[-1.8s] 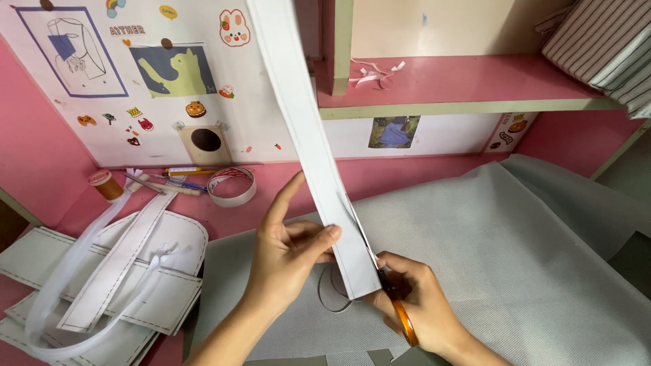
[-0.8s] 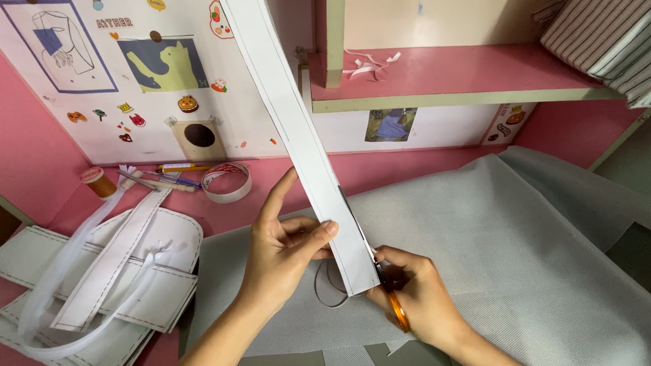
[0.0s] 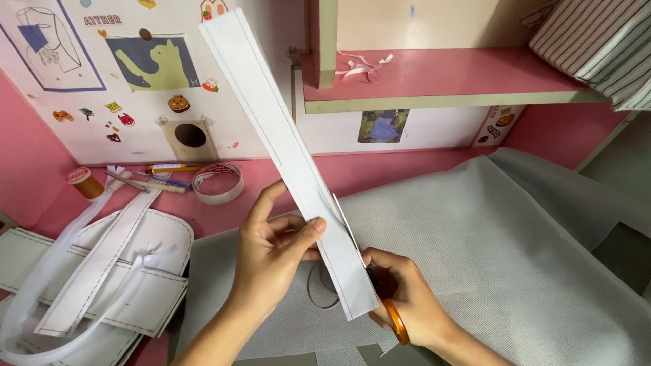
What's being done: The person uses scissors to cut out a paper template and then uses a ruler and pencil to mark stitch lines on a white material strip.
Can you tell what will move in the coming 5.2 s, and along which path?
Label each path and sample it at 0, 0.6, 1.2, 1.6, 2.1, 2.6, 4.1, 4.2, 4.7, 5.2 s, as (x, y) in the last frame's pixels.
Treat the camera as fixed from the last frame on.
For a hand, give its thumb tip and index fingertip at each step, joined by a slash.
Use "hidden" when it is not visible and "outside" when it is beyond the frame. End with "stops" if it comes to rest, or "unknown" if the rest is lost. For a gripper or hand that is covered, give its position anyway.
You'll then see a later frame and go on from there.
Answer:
long white strip with pencil lines: (297, 175) (303, 179) (300, 193) (308, 197) (311, 201) (310, 216) (308, 212) (305, 210) (320, 223) (322, 222)
left hand: (322, 224)/(302, 184) (326, 227)/(302, 183) (317, 221)/(302, 195) (326, 227)/(306, 190) (328, 230)/(304, 190) (320, 220)/(316, 208) (321, 223)/(313, 204) (315, 218)/(312, 200) (328, 228)/(315, 197) (331, 232)/(301, 184)
right hand: (349, 290)/(361, 292) (351, 297)/(350, 287) (351, 298)/(345, 289) (343, 298)/(350, 292) (349, 297)/(350, 291) (349, 301)/(351, 294) (361, 300)/(354, 293) (363, 301)/(354, 293) (351, 299)/(346, 287) (359, 297)/(350, 287)

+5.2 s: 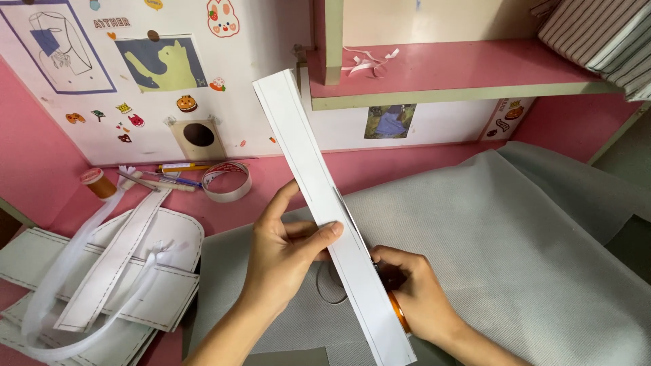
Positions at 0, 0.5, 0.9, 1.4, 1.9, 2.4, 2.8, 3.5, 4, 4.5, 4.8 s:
long white strip with pencil lines: (331, 218) (327, 221) (330, 225) (342, 233) (342, 235) (344, 241) (344, 240) (337, 244) (346, 257) (348, 261) (350, 263)
left hand: (340, 227)/(310, 180) (334, 223)/(299, 179) (330, 221)/(302, 179) (343, 229)/(318, 184) (343, 231)/(317, 184) (349, 235)/(328, 188) (348, 236)/(323, 184) (330, 216)/(324, 199) (336, 222)/(328, 206) stops
right hand: (368, 292)/(360, 282) (373, 294)/(364, 283) (355, 280)/(361, 285) (357, 291)/(357, 282) (362, 290)/(356, 281) (356, 287)/(358, 282) (363, 288)/(360, 283) (366, 295)/(363, 289) (346, 290)/(360, 289) stops

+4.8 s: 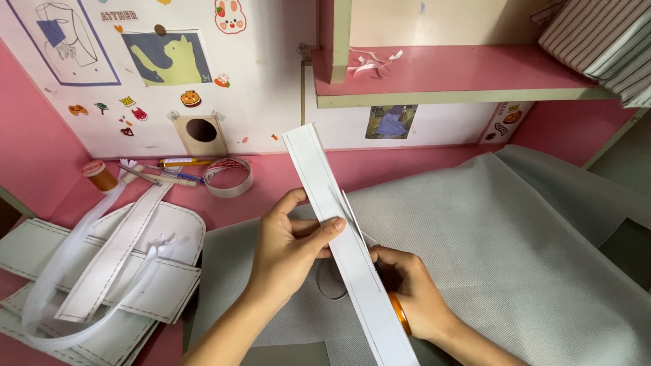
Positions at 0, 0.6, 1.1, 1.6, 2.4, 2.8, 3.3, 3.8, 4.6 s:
long white strip with pencil lines: (354, 259) (352, 258) (354, 260) (353, 259) (358, 265) (357, 266) (357, 269) (358, 277) (360, 279)
left hand: (343, 222)/(329, 203) (345, 225)/(331, 200) (346, 225)/(332, 201) (345, 224)/(330, 198) (349, 228)/(334, 201) (351, 231)/(335, 203) (334, 211)/(337, 207) (342, 218)/(343, 225) (342, 221)/(344, 232)
right hand: (351, 288)/(362, 285) (354, 288)/(359, 286) (359, 286)/(359, 283) (369, 289)/(358, 282) (358, 289)/(362, 282) (365, 286)/(362, 282) (371, 289)/(367, 285) (363, 294)/(360, 281) (364, 292)/(358, 283)

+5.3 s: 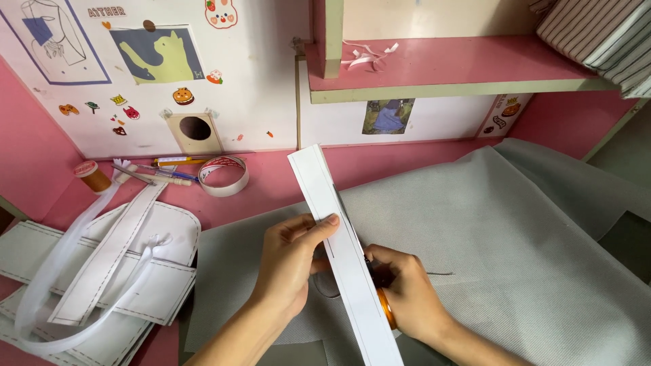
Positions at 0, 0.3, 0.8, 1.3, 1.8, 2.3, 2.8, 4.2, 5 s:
long white strip with pencil lines: (352, 277) (355, 277) (364, 283) (357, 282) (363, 290) (360, 287) (355, 288) (366, 298) (371, 307)
left hand: (337, 218)/(339, 226) (339, 220)/(340, 219) (352, 230)/(355, 236) (341, 222)/(345, 227) (346, 223)/(343, 245) (347, 223)/(342, 242) (330, 211)/(333, 214) (327, 207)/(332, 214) (340, 220)/(345, 227)
right hand: (370, 293)/(360, 285) (370, 290)/(360, 283) (359, 283)/(359, 279) (366, 277)/(368, 281) (361, 289)/(351, 279) (359, 286)/(354, 279) (352, 279)/(356, 287) (358, 287)/(355, 284) (361, 287)/(360, 282)

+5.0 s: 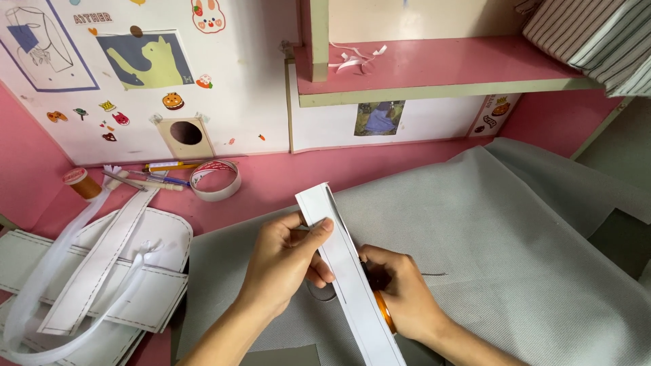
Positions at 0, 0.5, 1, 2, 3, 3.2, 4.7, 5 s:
long white strip with pencil lines: (362, 309) (368, 312) (372, 321) (366, 323) (366, 323) (367, 322) (431, 260) (459, 231)
orange-handled scissors: (364, 265) (363, 264) (365, 266) (361, 266) (361, 264) (360, 263) (442, 196) (469, 178)
left hand: (331, 223)/(336, 230) (328, 215)/(327, 227) (336, 223)/(333, 243) (322, 213)/(320, 232) (333, 220)/(330, 239) (330, 218)/(328, 238) (301, 181)/(304, 176) (280, 179)/(293, 149)
right hand: (354, 289)/(352, 284) (356, 286)/(352, 285) (344, 287)/(349, 285) (357, 291)/(351, 286) (364, 292)/(350, 281) (358, 288)/(348, 285) (419, 208)/(417, 203) (447, 182)/(453, 195)

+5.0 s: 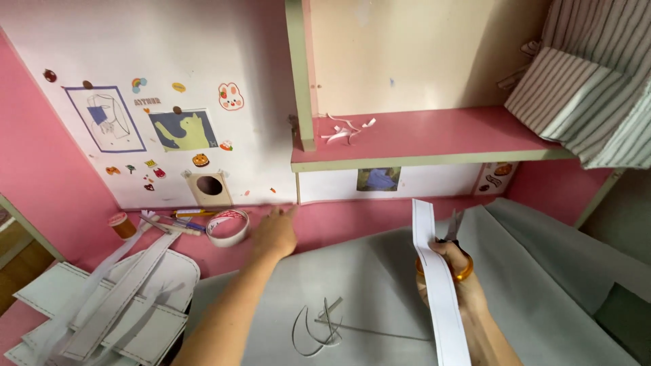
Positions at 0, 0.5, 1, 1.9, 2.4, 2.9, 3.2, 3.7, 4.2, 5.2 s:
long white strip with pencil lines: (441, 295) (443, 299) (458, 314) (455, 314) (456, 319) (448, 300) (443, 286) (444, 296) (436, 317) (428, 319)
orange-handled scissors: (451, 242) (453, 242) (467, 247) (476, 253) (480, 260) (479, 254) (474, 249) (473, 252) (470, 256) (464, 255)
bunch of thin grey fabric trimmings: (320, 327) (320, 327) (320, 327) (318, 333) (320, 325) (369, 141) (369, 124) (354, 129) stops
left hand: (281, 231)/(296, 204) (281, 228)/(300, 207) (308, 317)/(315, 303) outside/(321, 315) (318, 331)/(317, 337) (379, 141)/(387, 149) (377, 111)/(358, 92) (361, 203)/(357, 204) (281, 341)/(279, 346) (286, 355)/(296, 321)
right hand: (430, 245)/(436, 257) (434, 241)/(424, 254) (448, 244)/(449, 262) (451, 253)/(447, 261) (455, 256)/(455, 266) (454, 253)/(447, 263) (450, 249)/(441, 257) (447, 251)/(438, 257) (444, 255)/(446, 264) (438, 257)/(445, 266)

